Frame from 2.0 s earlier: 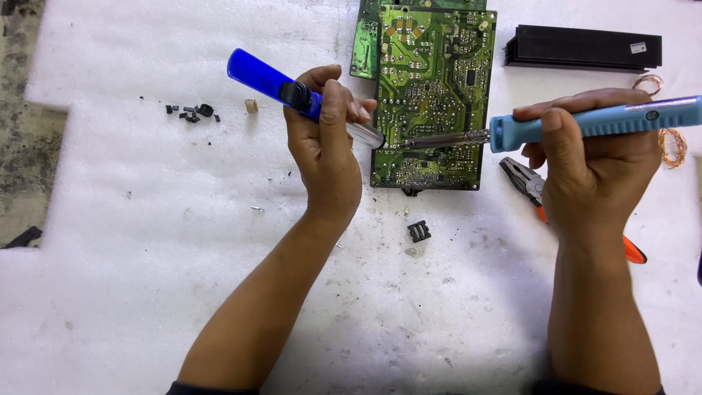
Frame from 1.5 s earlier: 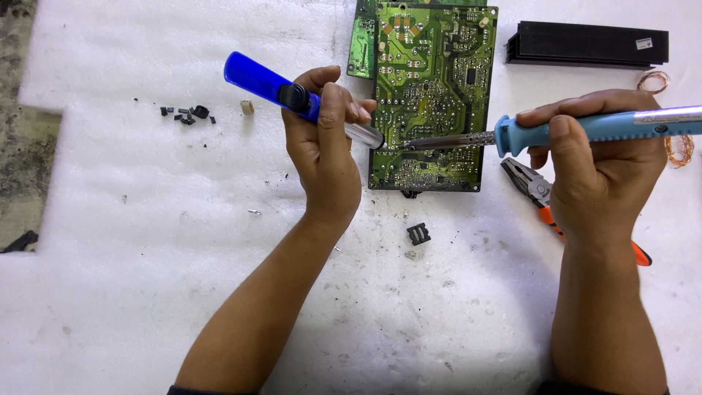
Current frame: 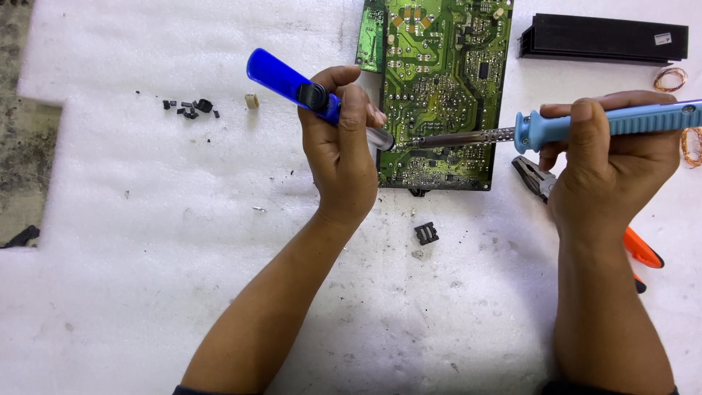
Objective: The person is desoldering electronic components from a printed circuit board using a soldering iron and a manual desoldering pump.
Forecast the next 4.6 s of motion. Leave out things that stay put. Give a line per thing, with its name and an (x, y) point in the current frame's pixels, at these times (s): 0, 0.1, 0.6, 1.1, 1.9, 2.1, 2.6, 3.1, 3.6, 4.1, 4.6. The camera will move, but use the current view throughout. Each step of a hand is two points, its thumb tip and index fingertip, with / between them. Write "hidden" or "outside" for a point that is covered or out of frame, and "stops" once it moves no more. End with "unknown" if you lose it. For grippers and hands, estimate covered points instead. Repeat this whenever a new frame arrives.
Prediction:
blue desoldering pump: (322, 104) (322, 104) (325, 103) (340, 104) (287, 104) (287, 85) (281, 90) (300, 98) (308, 99) (310, 98) (315, 101)
light blue soldering iron: (559, 129) (560, 129) (562, 132) (581, 127) (588, 131) (581, 130) (577, 137) (572, 138) (566, 136) (558, 142) (550, 158)
left hand: (355, 96)/(355, 77) (354, 98)/(354, 77) (350, 96)/(358, 78) (366, 98)/(374, 81) (248, 68)/(319, 141) (282, 62)/(302, 29) (266, 68)/(297, 49) (306, 80)/(317, 62) (320, 84)/(326, 64) (336, 90)/(332, 68) (349, 96)/(339, 72)
right hand: (585, 93)/(582, 109) (585, 93)/(584, 106) (582, 99)/(588, 110) (624, 94)/(623, 104) (616, 100)/(618, 108) (611, 99)/(609, 108) (605, 103)/(601, 115) (594, 104)/(591, 113) (587, 103)/(583, 116) (569, 114)/(574, 121) (545, 138)/(562, 136)

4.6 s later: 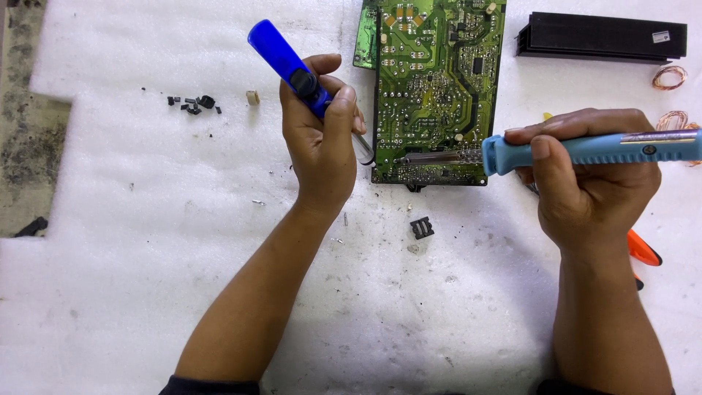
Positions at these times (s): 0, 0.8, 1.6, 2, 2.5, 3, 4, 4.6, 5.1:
blue desoldering pump: (313, 95) (316, 97) (321, 103) (324, 106) (327, 107) (333, 109) (273, 86) (274, 79) (301, 90)
light blue soldering iron: (542, 153) (541, 150) (543, 148) (545, 146) (544, 146) (550, 140) (561, 141) (553, 144) (548, 143)
left hand: (346, 91)/(336, 67) (349, 94)/(340, 68) (355, 100)/(347, 75) (357, 102)/(349, 77) (360, 103)/(353, 78) (366, 104)/(358, 79) (264, 60)/(301, 48) (300, 66)/(284, 38) (330, 82)/(311, 51)
right hand: (537, 133)/(554, 131) (537, 132)/(559, 128) (540, 130)/(561, 125) (544, 126)/(560, 127) (545, 124)/(562, 126) (547, 116)/(568, 126) (584, 114)/(593, 120) (567, 119)/(572, 126) (556, 121)/(562, 125)

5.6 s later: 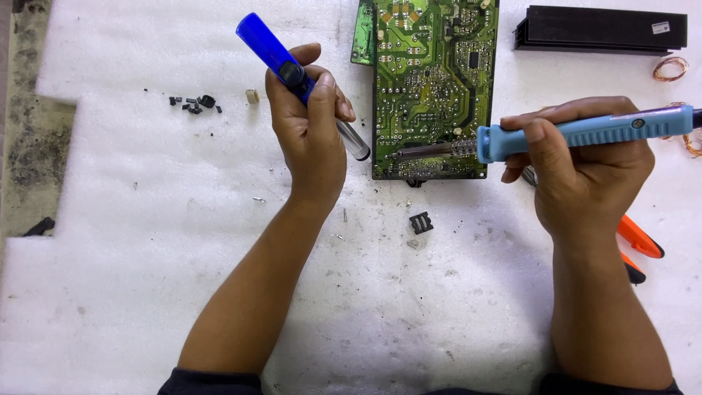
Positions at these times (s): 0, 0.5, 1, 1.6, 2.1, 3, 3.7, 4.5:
blue desoldering pump: (304, 88) (310, 89) (313, 89) (315, 88) (296, 78) (317, 93) (291, 110) (279, 85)
light blue soldering iron: (537, 138) (532, 147) (530, 150) (527, 154) (528, 151) (533, 147) (570, 134) (556, 138)
left hand: (323, 80)/(317, 57) (331, 82)/(325, 60) (335, 82)/(329, 60) (339, 80)/(333, 61) (315, 65)/(305, 34) (341, 86)/(327, 53) (235, 96)/(328, 141) (241, 34)/(294, 24)
right hand: (532, 117)/(546, 123) (520, 125)/(533, 134) (513, 130)/(531, 131) (511, 131)/(530, 133) (516, 129)/(535, 131) (519, 127)/(540, 130) (601, 103)/(600, 108) (574, 112)/(574, 115)

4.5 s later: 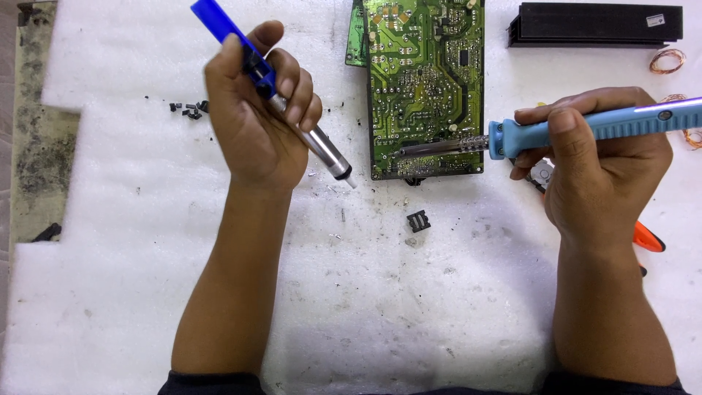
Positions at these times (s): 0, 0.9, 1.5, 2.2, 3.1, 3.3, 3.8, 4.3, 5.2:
blue desoldering pump: (271, 90) (308, 91) (314, 93) (297, 90) (309, 101) (314, 102) (354, 121) (295, 95) (320, 105)
light blue soldering iron: (545, 134) (536, 132) (529, 140) (524, 144) (526, 144) (528, 143) (566, 120) (547, 132) (539, 137)
left hand: (232, 42)/(284, 30) (339, 86)/(324, 57) (342, 89)/(331, 60) (322, 82)/(311, 55) (336, 94)/(322, 63) (341, 97)/(327, 65) (390, 125)/(387, 87) (292, 73)/(269, 26) (344, 106)/(330, 66)
right hand: (562, 107)/(563, 111) (543, 106)/(549, 112) (521, 130)/(532, 119) (512, 137)/(527, 124) (517, 139)/(533, 122) (518, 136)/(533, 123) (598, 93)/(596, 99) (561, 111)/(573, 109) (547, 114)/(558, 117)

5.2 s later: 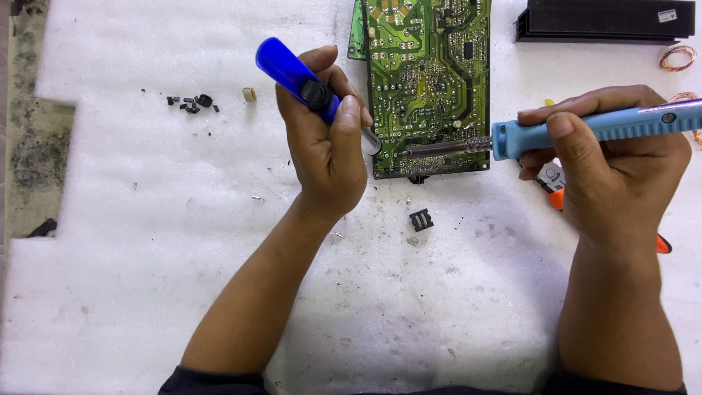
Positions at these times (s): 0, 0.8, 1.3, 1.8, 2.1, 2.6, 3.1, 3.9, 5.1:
blue desoldering pump: (322, 100) (332, 103) (335, 103) (338, 105) (338, 105) (338, 105) (336, 85) (319, 84) (328, 95)
light blue soldering iron: (548, 135) (544, 134) (548, 129) (547, 132) (547, 134) (547, 132) (547, 132) (536, 116) (540, 134)
left hand: (348, 101)/(333, 60) (359, 104)/(345, 61) (364, 106)/(351, 63) (366, 107)/(353, 62) (367, 107)/(352, 62) (367, 107)/(352, 63) (360, 83)/(324, 24) (346, 84)/(320, 35) (356, 98)/(334, 49)
right hand: (557, 111)/(569, 115) (549, 112)/(563, 116) (560, 102)/(569, 113) (560, 105)/(568, 113) (558, 109)/(566, 115) (557, 107)/(567, 114) (543, 103)/(552, 117) (505, 106)/(513, 110) (525, 117)/(548, 126)

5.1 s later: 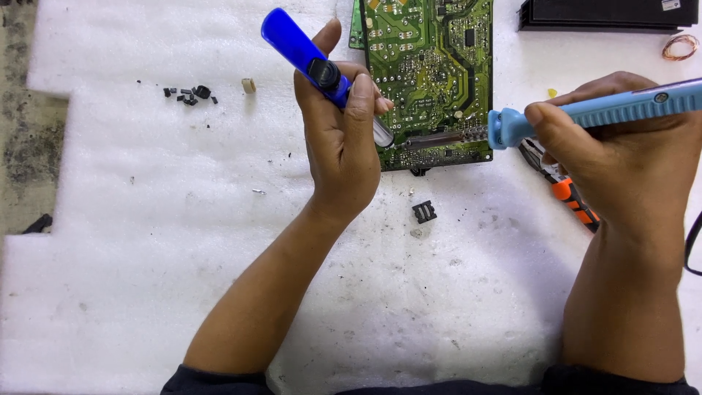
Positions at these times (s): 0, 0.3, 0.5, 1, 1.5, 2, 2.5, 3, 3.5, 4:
blue desoldering pump: (331, 82) (332, 83) (332, 83) (335, 85) (409, 127) (294, 91) (274, 72) (301, 71) (338, 90) (341, 91)
light blue soldering iron: (546, 122) (548, 129) (548, 132) (546, 143) (649, 104) (569, 125) (571, 113) (568, 113) (560, 116) (558, 117)
left hand: (360, 85)/(338, 35) (361, 86)/(341, 39) (361, 85)/(339, 36) (366, 90)/(344, 40) (435, 139)/(426, 85) (290, 64)/(347, 87) (274, 66)/(269, 12) (331, 68)/(296, 21) (372, 96)/(348, 45) (375, 95)/(348, 46)
right hand: (531, 105)/(555, 113) (528, 113)/(557, 126) (528, 114)/(559, 130) (522, 129)/(549, 140) (688, 84)/(665, 97) (569, 99)/(585, 112) (573, 90)/(594, 102) (569, 85)/(585, 100) (558, 92)/(573, 105) (553, 95)/(570, 105)

